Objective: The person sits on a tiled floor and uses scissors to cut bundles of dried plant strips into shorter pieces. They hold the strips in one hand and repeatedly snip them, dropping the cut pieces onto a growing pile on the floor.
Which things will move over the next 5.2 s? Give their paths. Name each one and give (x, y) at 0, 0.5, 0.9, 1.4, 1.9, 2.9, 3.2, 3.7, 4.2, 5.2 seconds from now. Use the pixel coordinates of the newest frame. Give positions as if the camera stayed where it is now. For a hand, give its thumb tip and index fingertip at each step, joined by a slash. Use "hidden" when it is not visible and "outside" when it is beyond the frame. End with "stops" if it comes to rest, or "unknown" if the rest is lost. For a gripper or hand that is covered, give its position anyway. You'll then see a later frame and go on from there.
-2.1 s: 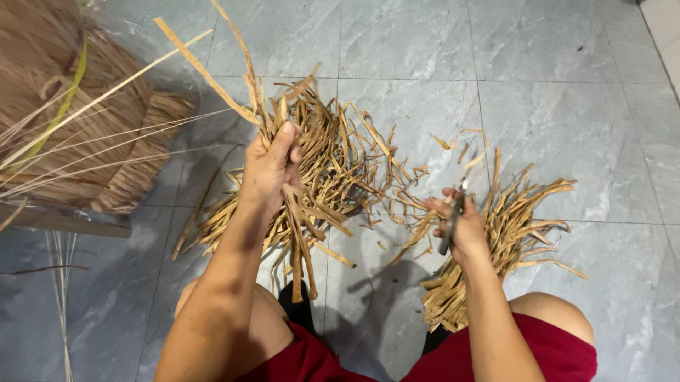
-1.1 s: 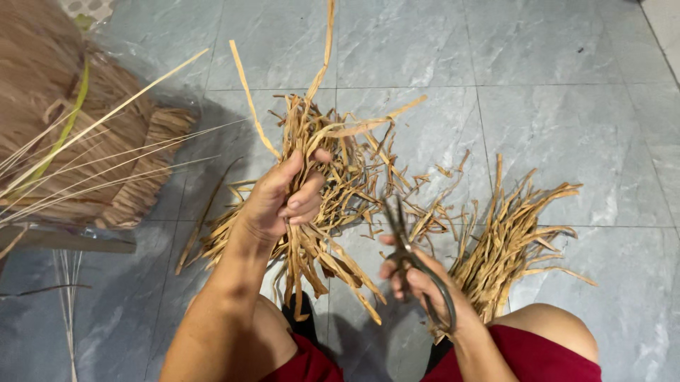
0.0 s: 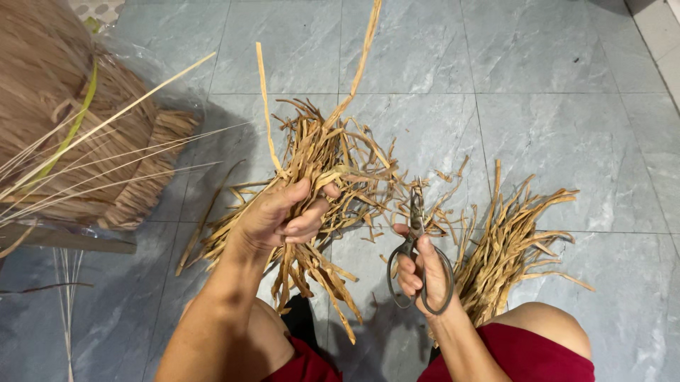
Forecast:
black metal scissors: (416, 231) (405, 243) (386, 225) (411, 219) (392, 246) (456, 249) (454, 213) (465, 203) (492, 239) (605, 251)
bundle of thin dried plant strips: (306, 199) (302, 198) (322, 210) (318, 194) (369, 229) (434, 248) (435, 216) (418, 224) (396, 181) (393, 177)
left hand: (301, 180)/(333, 193) (295, 180)/(327, 191) (321, 199)/(353, 218) (316, 159)/(345, 168) (362, 169)/(375, 186) (250, 116)/(224, 112) (419, 275)/(406, 212) (415, 259)/(425, 231) (409, 167)/(410, 166) (414, 176)/(414, 191)
right hand: (429, 238)/(398, 230) (415, 235)/(389, 234) (401, 221)/(371, 222) (406, 223)/(396, 217) (363, 257)/(360, 261) (433, 256)/(432, 280) (426, 207)/(422, 218) (451, 197)/(447, 198) (457, 236)/(472, 228) (563, 249)/(571, 238)

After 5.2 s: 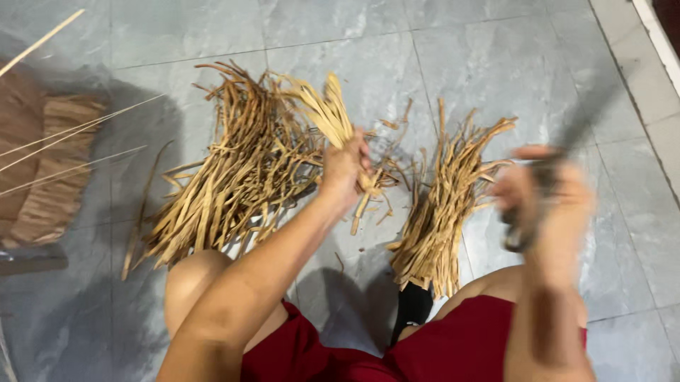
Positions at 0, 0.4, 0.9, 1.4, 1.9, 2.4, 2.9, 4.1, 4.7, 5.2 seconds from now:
black metal scissors: (547, 170) outside outside (591, 218) (533, 169) (530, 173) (529, 181) (533, 165) (513, 131) (399, 166)
bundle of thin dried plant strips: (340, 133) (457, 139) (447, 208) (427, 203) (427, 203) (427, 203) (427, 203) (427, 203) (427, 203) hidden
pair of long dried plant strips: hidden hidden hidden hidden (301, 106) (301, 106) (308, 103) (344, 171) (308, 144) (275, 127)
left hand: (361, 128)/(364, 144) (449, 193)/(440, 181) (432, 269)/(416, 245) (400, 255)/(393, 237) (321, 237)/(321, 233) (351, 163)/(341, 148) (345, 157)/(333, 141) (349, 212)/(342, 207) (304, 175)/(295, 175) (278, 157)/(285, 162)
right hand: (510, 175)/(516, 164) (671, 203)/(675, 194) (673, 214)/(671, 209) (611, 185)/(607, 186) (528, 150)/(528, 146) (539, 165)/(533, 163) (542, 172)/(534, 171) (524, 167)/(518, 162) (486, 132)/(483, 121) (377, 171)/(378, 152)

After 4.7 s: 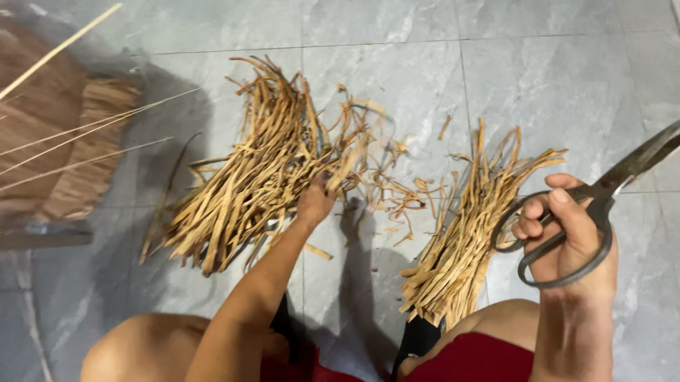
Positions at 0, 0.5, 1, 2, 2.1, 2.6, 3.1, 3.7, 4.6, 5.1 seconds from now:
black metal scissors: (595, 199) (446, 212) (385, 219) (362, 200) (378, 193) (370, 228) (346, 221) (388, 200) outside (595, 239)
pair of long dried plant strips: (345, 164) (316, 163) (263, 230) (181, 257) (176, 250) (150, 231) (143, 248) (96, 224) (466, 252) hidden
left hand: (335, 188)/(326, 186) (312, 178)/(320, 181) (248, 228)/(268, 239) (181, 247)/(216, 260) (179, 242)/(213, 258) (149, 237)/(190, 248) (150, 244)/(194, 259) (121, 234)/(167, 239) (444, 287)/(444, 264) (364, 256)/(356, 247)
right hand: (559, 195)/(556, 179) (420, 215)/(422, 190) (379, 228)/(366, 208) (365, 201)/(347, 192) (380, 187)/(362, 179) (347, 233)/(354, 224) (357, 216)/(327, 224) (396, 186)/(370, 195) outside (649, 242)/(641, 241)

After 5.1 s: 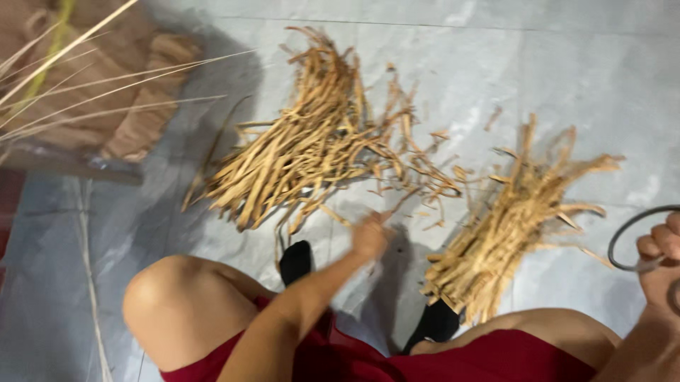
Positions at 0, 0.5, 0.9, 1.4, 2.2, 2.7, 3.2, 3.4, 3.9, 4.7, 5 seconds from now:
black metal scissors: (648, 239) (633, 223) (622, 212) (623, 191) (659, 196) (586, 187) (445, 165) (447, 164) (411, 174) (413, 184) (406, 197)
bundle of wide dried plant strips: hidden hidden (258, 155) (251, 154) (258, 148) (279, 148) (298, 161) (296, 168) (284, 133) (332, 141) (319, 124)
left hand: (391, 230)/(384, 221) (265, 181)/(235, 160) (272, 179)/(244, 143) (265, 165)/(252, 147) (263, 165)/(263, 145) (294, 159)/(301, 133) (308, 191)/(315, 164) (304, 205)/(316, 184) (303, 150)/(309, 133) (351, 142)/(360, 129) (321, 104)/(332, 104)

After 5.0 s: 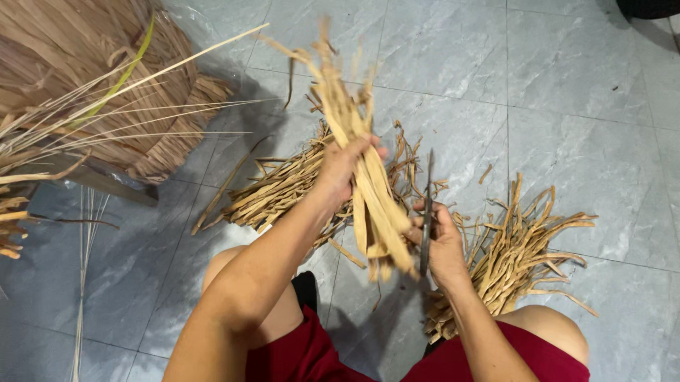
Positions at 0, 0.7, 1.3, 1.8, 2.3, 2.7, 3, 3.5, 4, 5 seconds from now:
black metal scissors: (427, 218) (442, 218) (435, 219) (424, 209) (454, 207) (455, 210) (457, 210) (459, 207) (453, 206) (448, 222)
bundle of wide dried plant strips: (359, 154) (359, 144) (344, 136) (394, 163) (441, 179) (444, 179) (449, 179) (450, 176) (428, 164) (383, 146)
left hand: (364, 138)/(371, 139) (376, 137)/(373, 131) (357, 125)/(352, 121) (413, 158)/(408, 152) (419, 245)/(408, 229) (414, 220)/(410, 207) (426, 206)/(424, 189) (431, 237)/(423, 204) (426, 216)/(431, 201) (390, 178)/(399, 167)
right hand: (407, 230)/(417, 209) (416, 223)/(430, 211) (412, 228)/(427, 213) (395, 223)/(395, 207) (429, 202)/(421, 205) (431, 201)/(425, 203) (432, 200)/(427, 198) (434, 200)/(442, 199) (433, 201)/(437, 196) (422, 226)/(426, 215)

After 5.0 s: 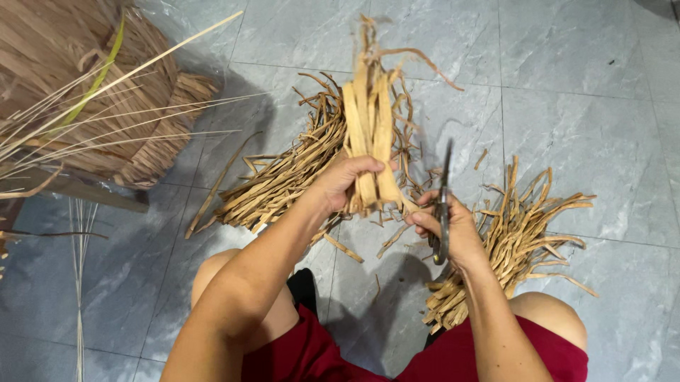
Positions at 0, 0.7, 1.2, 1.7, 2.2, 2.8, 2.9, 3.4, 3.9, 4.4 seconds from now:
black metal scissors: (443, 207) (411, 222) (439, 213) (434, 206) (465, 196) (470, 198) (472, 197) (423, 221) (414, 214) (414, 211)
bundle of wide dried plant strips: (371, 133) (325, 118) (340, 128) (352, 135) (356, 136) (361, 135) (367, 133) (333, 134) (340, 143) (339, 141)
left hand: (380, 166)/(389, 153) (354, 138)/(363, 129) (369, 150)/(375, 142) (390, 155)/(392, 159) (399, 160)/(400, 161) (404, 161)/(398, 165) (407, 164)/(402, 166) (369, 139)/(371, 144) (384, 152)/(385, 159) (386, 155)/(383, 158)
right hand: (416, 213)/(420, 202) (396, 227)/(389, 214) (413, 210)/(417, 202) (404, 212)/(416, 196) (431, 208)/(442, 190) (436, 203)/(447, 188) (443, 200)/(451, 186) (402, 219)/(408, 204) (393, 213)/(400, 205) (401, 212)/(399, 221)

